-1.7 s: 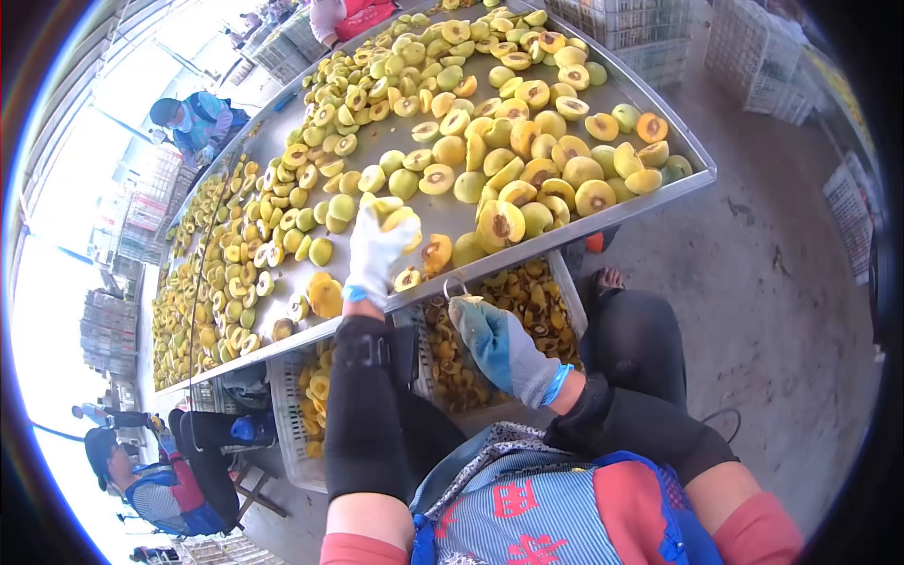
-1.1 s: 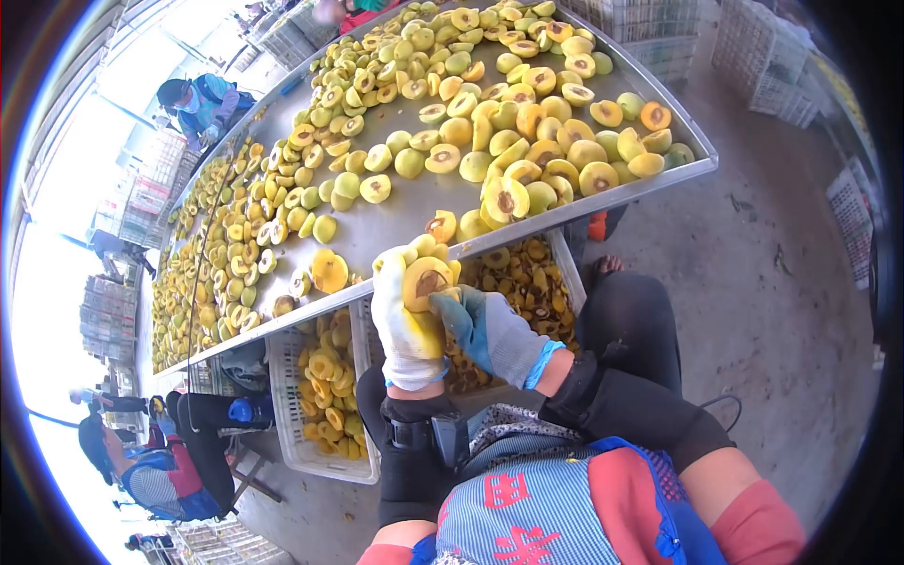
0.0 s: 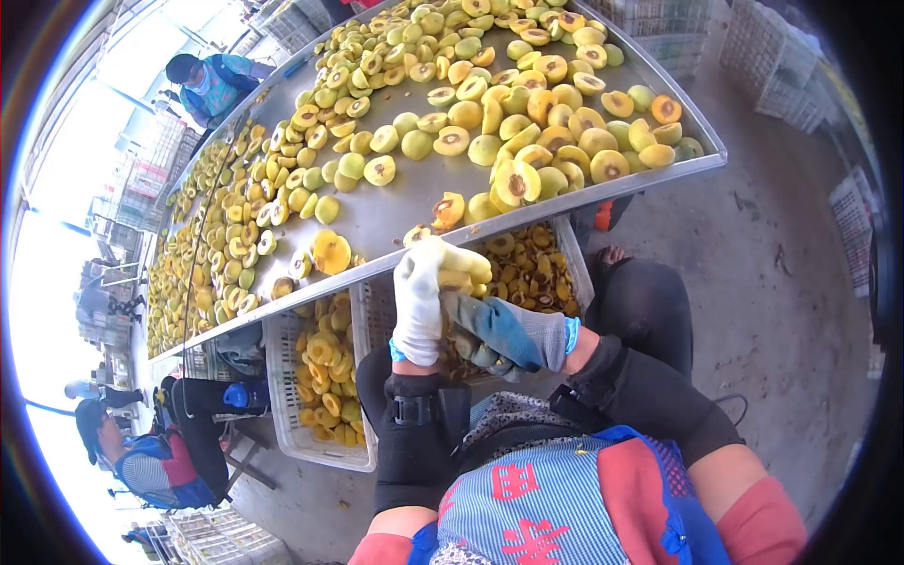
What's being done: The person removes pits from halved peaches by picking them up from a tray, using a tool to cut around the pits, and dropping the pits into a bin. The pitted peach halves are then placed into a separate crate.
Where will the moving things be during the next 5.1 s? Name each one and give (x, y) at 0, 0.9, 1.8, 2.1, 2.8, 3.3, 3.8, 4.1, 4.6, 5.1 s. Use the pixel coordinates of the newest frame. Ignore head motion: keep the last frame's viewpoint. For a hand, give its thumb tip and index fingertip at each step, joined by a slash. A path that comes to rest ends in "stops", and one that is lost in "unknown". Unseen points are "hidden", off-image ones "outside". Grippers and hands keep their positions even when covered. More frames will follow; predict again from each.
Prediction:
metal loop pitting tool: (444, 297) (456, 281) (445, 259) (445, 266) (440, 297) (437, 313) (436, 310) (462, 274) (524, 223) (495, 225)
yellow peach half: (380, 171) (380, 171) (430, 247) (434, 261) (443, 278) (445, 295) (376, 294) hidden hidden hidden
left hand: (432, 240)/(470, 262) (307, 224)/(295, 216) (414, 237)/(417, 219) (406, 232)/(431, 221) (427, 247)/(456, 255) (430, 257)/(464, 279) (343, 268)/(360, 262) (321, 253)/(313, 242) (470, 202)/(462, 171) (390, 173)/(402, 150)
right hand: (453, 295)/(475, 347) (460, 289)/(472, 292) (445, 274)/(446, 279) (450, 278)/(439, 290) (449, 296)/(447, 341) (445, 306)/(463, 358) (445, 317)/(442, 348) (476, 274)/(472, 328) (523, 239)/(501, 274) (493, 247)/(476, 252)

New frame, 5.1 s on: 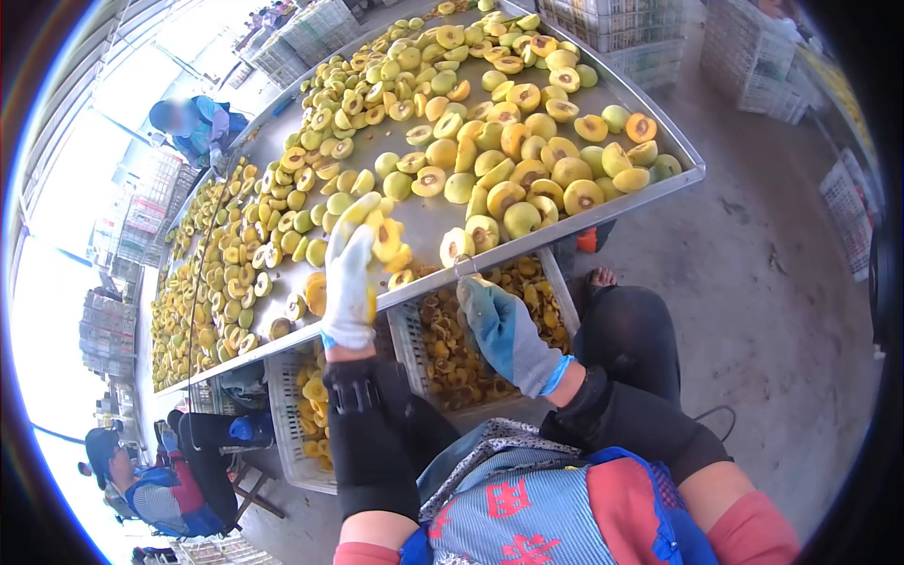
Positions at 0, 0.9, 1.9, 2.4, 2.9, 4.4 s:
metal loop pitting tool: (466, 270) (430, 327) (446, 310) (484, 261) (442, 293) (433, 333)
yellow peach half: (384, 237) (426, 311) hidden hidden hidden hidden
yellow peach half: (456, 249) (456, 249) (456, 249) (451, 240) (419, 309) (428, 328)
left hand: (364, 227)/(376, 203) (395, 292)/(428, 284) (293, 301)/(276, 291) (463, 234)/(454, 218) (422, 292)/(409, 266) (393, 311)/(415, 291)
right hand: (464, 292)/(450, 296) (427, 334)/(429, 361) (457, 310)/(451, 364) (490, 282)/(469, 282) (445, 316)/(438, 317) (436, 344)/(431, 355)

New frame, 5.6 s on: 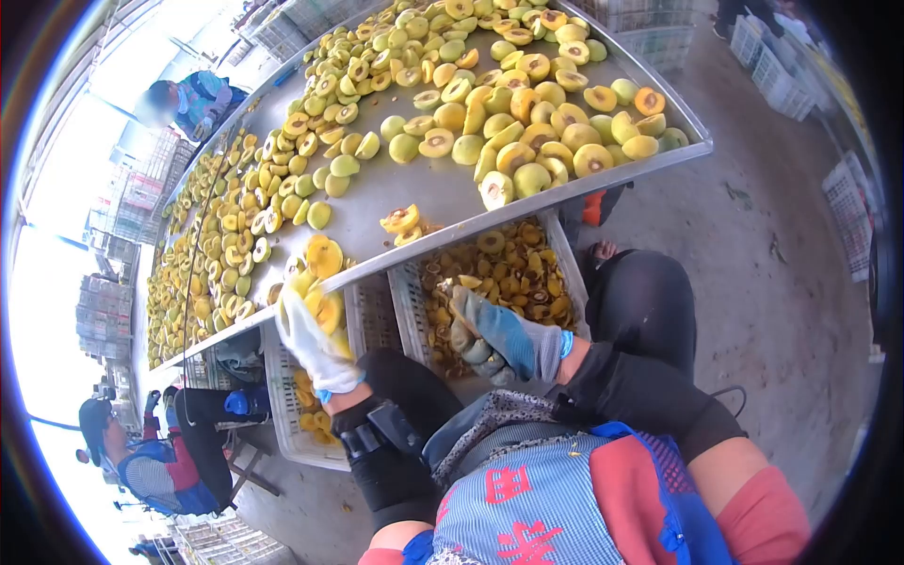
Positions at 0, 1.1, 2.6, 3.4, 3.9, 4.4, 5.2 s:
metal loop pitting tool: (445, 290) (484, 219) (438, 291) (426, 300) (424, 320) (450, 269) (468, 240)
yellow peach half: (496, 189) (464, 207) (441, 280) (429, 292) (427, 307) hidden hidden
yellow peach half: (486, 164) (486, 164) (486, 164) (486, 164) (486, 164) (486, 164) (459, 230)
left hand: (308, 287)/(293, 276) (449, 193)/(450, 185) (408, 248)/(448, 249) (396, 252)/(423, 274) (397, 263)/(425, 292) (272, 278)/(251, 273) (446, 213)/(469, 204)
right hand: (454, 289)/(463, 348) (488, 243)/(474, 247) (443, 292)/(439, 335) (434, 305)/(455, 357) (438, 321)/(454, 372) (461, 266)/(464, 322) (467, 255)/(459, 266)

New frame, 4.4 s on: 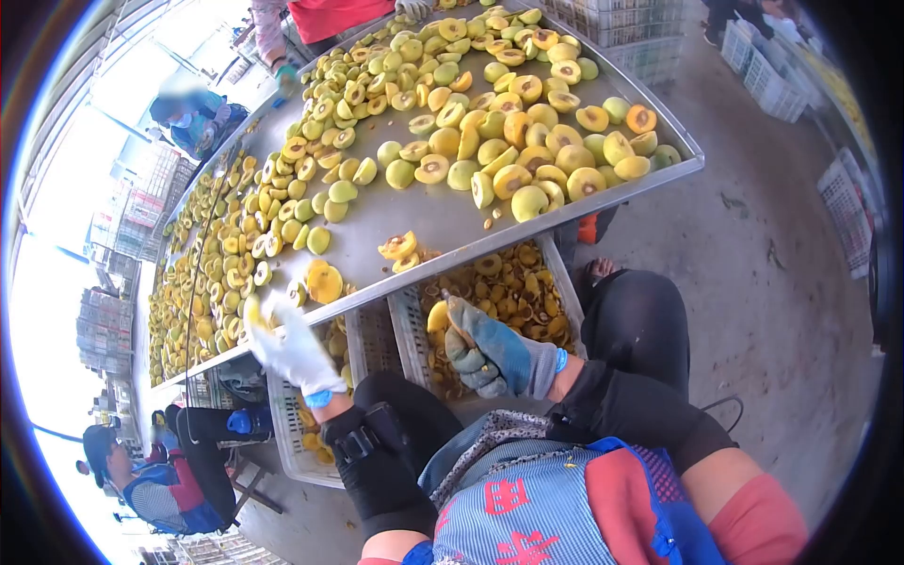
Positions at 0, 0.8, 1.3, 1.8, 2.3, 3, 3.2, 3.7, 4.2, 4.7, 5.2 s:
metal loop pitting tool: (446, 297) (463, 268) (448, 289) (449, 298) (440, 313) (431, 333) (442, 311) (473, 283) (503, 257) (455, 282) (457, 287)
yellow peach half: (482, 189) (453, 259) (442, 284) (443, 292) (440, 302) (406, 305) (348, 327) hidden hidden hidden hidden
yellow-green peach half: (463, 175) (463, 175) (463, 175) (463, 175) (463, 175) (463, 175) (463, 175) (463, 175) (466, 172) (450, 269) (447, 280)
left hand: (274, 305)/(253, 300) (441, 243)/(464, 233) (412, 265)/(448, 247) (420, 279)/(449, 254) (415, 266)/(449, 258) (371, 269)/(403, 258) (331, 305)/(327, 290) (473, 227)/(466, 189) (481, 196)/(468, 166) (413, 240)/(451, 235) (407, 265)/(437, 231)
right hand: (457, 294)/(460, 347) (463, 284)/(455, 293) (450, 308)/(445, 314) (451, 316)/(439, 326) (444, 324)/(429, 339) (436, 345)/(431, 368) (449, 309)/(456, 366) (471, 282)/(466, 338) (502, 260)/(479, 300) (460, 296)/(452, 304) (455, 310)/(451, 305)

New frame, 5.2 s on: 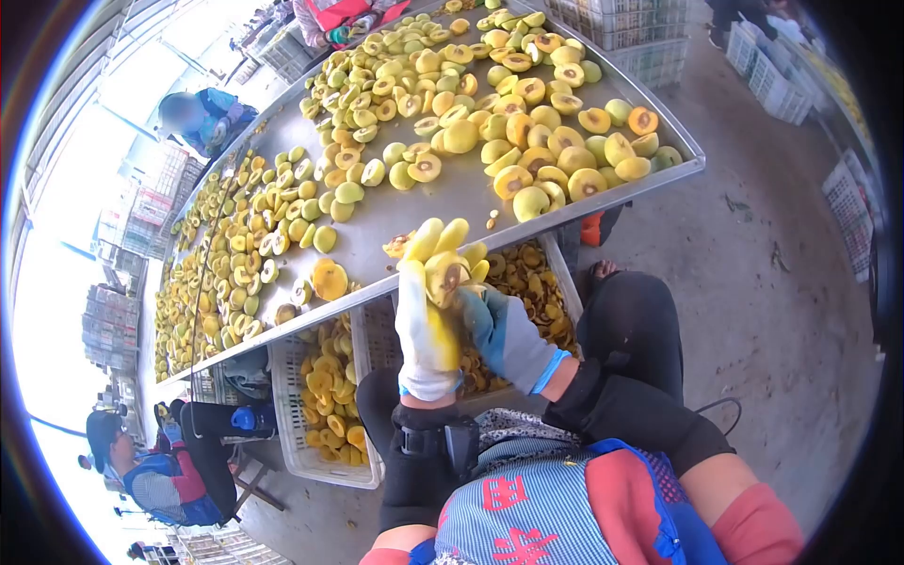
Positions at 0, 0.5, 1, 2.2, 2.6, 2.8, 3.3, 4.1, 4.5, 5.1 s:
metal loop pitting tool: (458, 284) (440, 301) (443, 308) hidden hidden hidden hidden (467, 288) (479, 268) (500, 233)
yellow-green peach half: (446, 277) (436, 289) (438, 296) hidden hidden hidden hidden hidden hidden hidden
yellow peach half: hidden hidden hidden hidden (397, 314) (419, 313) (438, 314) hidden hidden hidden
orange-yellow peach half: hidden hidden hidden hidden hidden hidden hidden hidden (491, 163) (462, 246)
left hand: (408, 261)/(438, 229) (387, 264)/(446, 256) (389, 262)/(454, 267) (412, 304)/(431, 341) (402, 307)/(405, 294) (400, 291)/(429, 306) (417, 285)/(449, 314) (403, 219)/(389, 192) (508, 172)/(496, 170) (459, 272)/(437, 201)
right hand: (455, 306)/(452, 303) (444, 317)/(449, 315) (446, 327)/(450, 322) (436, 354)/(449, 355) (439, 350)/(434, 346) (437, 354)/(443, 356) (432, 334)/(456, 375) (474, 282)/(462, 333) (490, 272)/(480, 322) (482, 244)/(469, 280)

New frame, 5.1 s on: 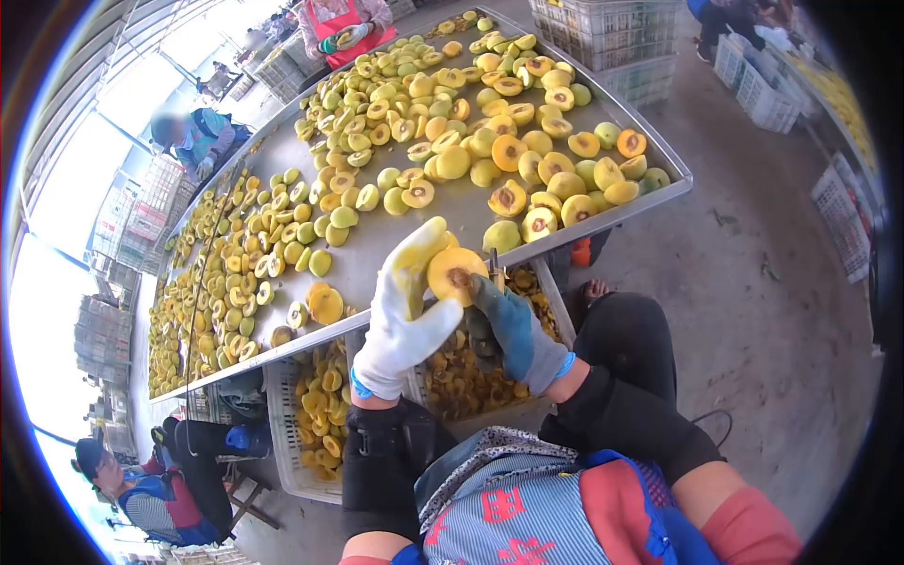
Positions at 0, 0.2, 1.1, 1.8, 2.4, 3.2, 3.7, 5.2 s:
metal loop pitting tool: (493, 261) (478, 281) (444, 333) (434, 345) (445, 329) (455, 291) (435, 317) (431, 338)
orange-yellow peach half: (456, 275) (447, 286) (439, 322) (431, 327) hidden hidden hidden hidden
orange-yellow peach half: hidden hidden (459, 255) (459, 255) (459, 255) (435, 292) (428, 309) (429, 331)
left hand: (454, 300)/(433, 232) (419, 269)/(432, 239) (408, 275)/(456, 283) (392, 292)/(429, 294) (341, 287)/(322, 276) (396, 267)/(430, 253) (383, 276)/(437, 273) (399, 303)/(426, 290)
right hand: (475, 273)/(463, 307) (463, 283)/(464, 322) (445, 344)/(442, 354) (445, 335)/(459, 382) (451, 332)/(453, 373) (457, 312)/(441, 318) (438, 329)/(443, 335) (433, 342)/(427, 382)

